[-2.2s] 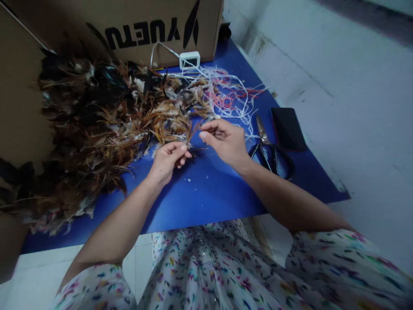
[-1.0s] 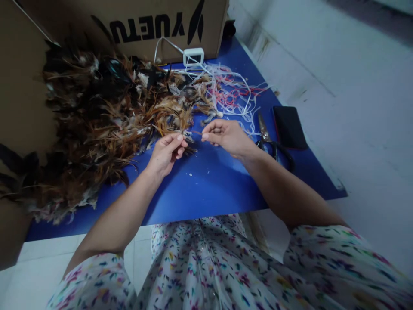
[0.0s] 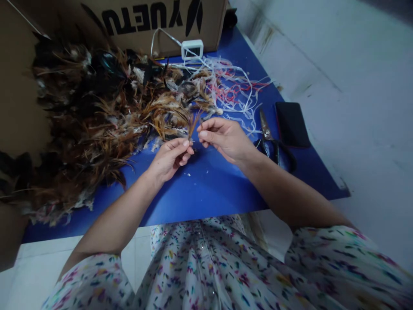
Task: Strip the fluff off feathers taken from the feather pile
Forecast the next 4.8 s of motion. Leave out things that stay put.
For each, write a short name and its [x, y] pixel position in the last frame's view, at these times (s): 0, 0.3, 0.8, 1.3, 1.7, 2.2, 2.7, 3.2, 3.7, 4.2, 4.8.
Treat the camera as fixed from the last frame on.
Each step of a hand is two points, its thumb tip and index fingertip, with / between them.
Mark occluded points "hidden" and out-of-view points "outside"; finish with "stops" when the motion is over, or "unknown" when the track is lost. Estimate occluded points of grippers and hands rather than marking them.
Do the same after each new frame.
small bunch of brown feathers: [191, 128] [193, 130] [193, 130] [193, 131] [193, 132] [193, 131] [193, 131] [189, 127] [163, 112] [161, 111] [158, 111]
left hand: [194, 143]/[190, 147] [195, 145]/[191, 149] [196, 145]/[192, 150] [197, 146]/[193, 150] [197, 147]/[193, 151] [196, 147]/[193, 151] [197, 147]/[192, 152] [192, 141]/[188, 145] [172, 123]/[167, 130] [169, 122]/[166, 129] [166, 121]/[163, 128]
right hand: [197, 136]/[200, 131] [194, 139]/[197, 135] [192, 142]/[197, 139] [193, 143]/[196, 139] [193, 143]/[197, 139] [193, 144]/[196, 141] [192, 145]/[196, 143] [194, 135]/[197, 132] [192, 151]/[192, 151] [184, 155]/[187, 154] [194, 143]/[199, 143]

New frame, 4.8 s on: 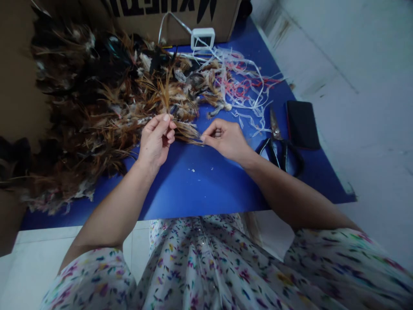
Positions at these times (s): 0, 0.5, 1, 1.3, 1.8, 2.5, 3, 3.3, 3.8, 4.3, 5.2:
small bunch of brown feathers: [166, 100] [171, 101] [174, 103] [175, 103] [180, 107] [182, 108] [184, 109] [186, 111] [195, 117] [194, 116] [202, 123]
thin brown feather: [192, 135] [193, 129] [196, 119] [200, 120] [202, 117] [204, 120] [209, 117] [209, 117] [206, 121] [206, 121] [209, 118]
left hand: [174, 111]/[170, 118] [179, 113]/[174, 121] [180, 116]/[175, 122] [181, 117]/[177, 124] [185, 120]/[181, 126] [187, 122]/[183, 128] [188, 122]/[184, 128] [191, 124]/[187, 130] [200, 132]/[195, 136] [197, 130]/[193, 136] [205, 137]/[197, 144]
right hand: [200, 138]/[206, 138] [202, 134]/[204, 131] [203, 133]/[205, 126] [205, 133]/[208, 128] [206, 133]/[209, 131] [206, 134]/[209, 133] [206, 135]/[208, 134] [206, 135]/[209, 133] [200, 138]/[206, 136] [200, 139]/[207, 137] [203, 131]/[209, 131]

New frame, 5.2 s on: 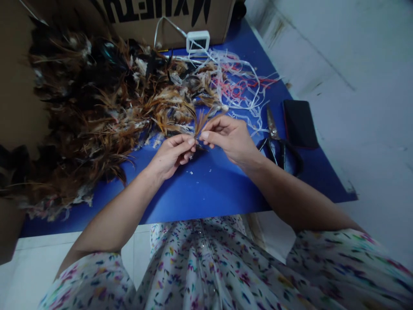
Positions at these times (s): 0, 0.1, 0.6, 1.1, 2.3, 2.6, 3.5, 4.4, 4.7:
small bunch of brown feathers: [197, 127] [199, 126] [199, 125] [198, 125] [182, 114] [182, 114] [192, 120] stops
grey-brown fluffy feather: hidden hidden hidden hidden [191, 137] [193, 136] [197, 142] [195, 150] [196, 152]
left hand: [201, 140]/[193, 147] [201, 141]/[194, 148] [201, 140]/[194, 149] [201, 140]/[194, 148] [188, 128]/[184, 135] [188, 127]/[183, 133] [194, 132]/[190, 137] [194, 135]/[193, 139] [196, 136]/[193, 141]
right hand: [198, 135]/[205, 133] [197, 136]/[204, 135] [196, 136]/[201, 136] [195, 139]/[200, 138] [195, 142]/[196, 145] [195, 139]/[201, 145] [193, 145]/[203, 147] [196, 130]/[209, 136] [203, 127]/[212, 132]

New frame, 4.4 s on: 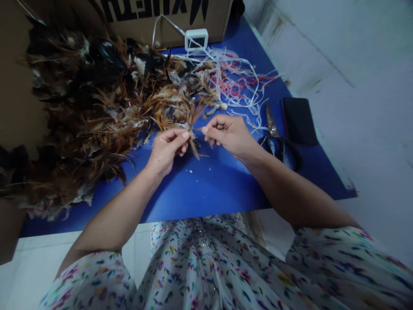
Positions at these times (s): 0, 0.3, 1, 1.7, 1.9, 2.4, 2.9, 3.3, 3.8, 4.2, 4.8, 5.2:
small bunch of brown feathers: [192, 119] [193, 120] [191, 118] [193, 122] [188, 118] [191, 119] [196, 123] [198, 123] [199, 125] [200, 126] [198, 126] [197, 124]
grey-brown fluffy feather: [194, 148] [195, 150] [193, 146] [192, 154] [192, 154] [194, 156] [200, 162] hidden hidden hidden hidden hidden
left hand: [193, 133]/[191, 137] [195, 134]/[192, 139] [192, 132]/[189, 137] [197, 135]/[191, 140] [193, 132]/[188, 137] [194, 133]/[191, 138] [199, 137]/[193, 142] [198, 140]/[194, 144] [199, 143]/[196, 146] [200, 144]/[197, 148] [201, 144]/[196, 149] [197, 138]/[191, 141]
right hand: [195, 128]/[208, 134] [201, 125]/[211, 131] [200, 126]/[213, 132] [197, 139]/[209, 142] [200, 120]/[207, 133] [189, 137]/[196, 136] [197, 127]/[202, 130] [196, 131]/[201, 133] [200, 132]/[203, 134] [200, 135]/[201, 137] [199, 138]/[200, 139] [198, 133]/[202, 130]

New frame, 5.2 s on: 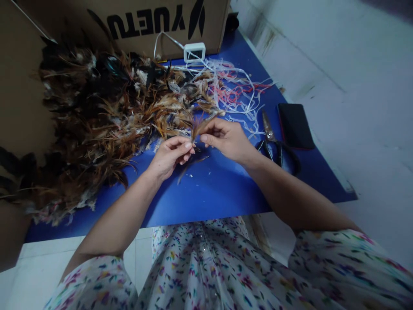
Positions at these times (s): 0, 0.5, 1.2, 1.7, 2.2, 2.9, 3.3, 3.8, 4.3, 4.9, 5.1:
small bunch of brown feathers: [196, 131] [178, 118] [178, 118] [176, 117] [189, 125] [194, 127] [205, 135] [206, 137] [208, 140] stops
curved brown feather: [185, 171] [185, 171] [186, 168] [186, 148] [193, 139] hidden hidden hidden hidden hidden hidden
left hand: [196, 144]/[191, 147] [184, 128]/[179, 136] [185, 129]/[178, 137] [182, 130]/[177, 136] [194, 141]/[188, 142] [196, 144]/[191, 147] [200, 152]/[195, 156] [200, 153]/[195, 157] [200, 154]/[196, 158] stops
right hand: [197, 139]/[201, 136] [191, 160]/[186, 162] [193, 153]/[195, 158] [197, 140]/[202, 139] [194, 141]/[195, 137] [200, 134]/[204, 130] [198, 144]/[202, 139] [200, 152]/[201, 149] [201, 154]/[204, 150] stops

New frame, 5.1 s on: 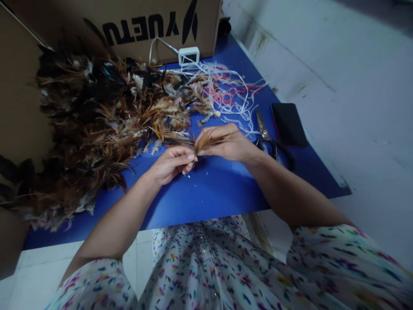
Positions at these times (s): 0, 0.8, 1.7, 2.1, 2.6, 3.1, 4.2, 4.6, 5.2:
small bunch of brown feathers: [205, 143] [205, 141] [181, 124] [178, 122] [174, 119] [179, 124] [191, 130] stops
slender reddish-brown feather: [193, 162] [193, 162] [193, 162] [193, 162] [192, 159] [184, 145] [198, 124] stops
left hand: [198, 157]/[195, 161] [197, 155]/[194, 159] [186, 141]/[180, 145] [182, 138]/[178, 142] [178, 136]/[175, 139] [182, 139]/[180, 141] [190, 141]/[188, 146] stops
right hand: [198, 156]/[200, 153] [197, 155]/[201, 150] [198, 153]/[195, 154] [204, 160]/[203, 163] [204, 158]/[204, 161] [196, 149]/[198, 147] [188, 140]/[195, 138] [189, 139]/[195, 139] [193, 140]/[193, 141]

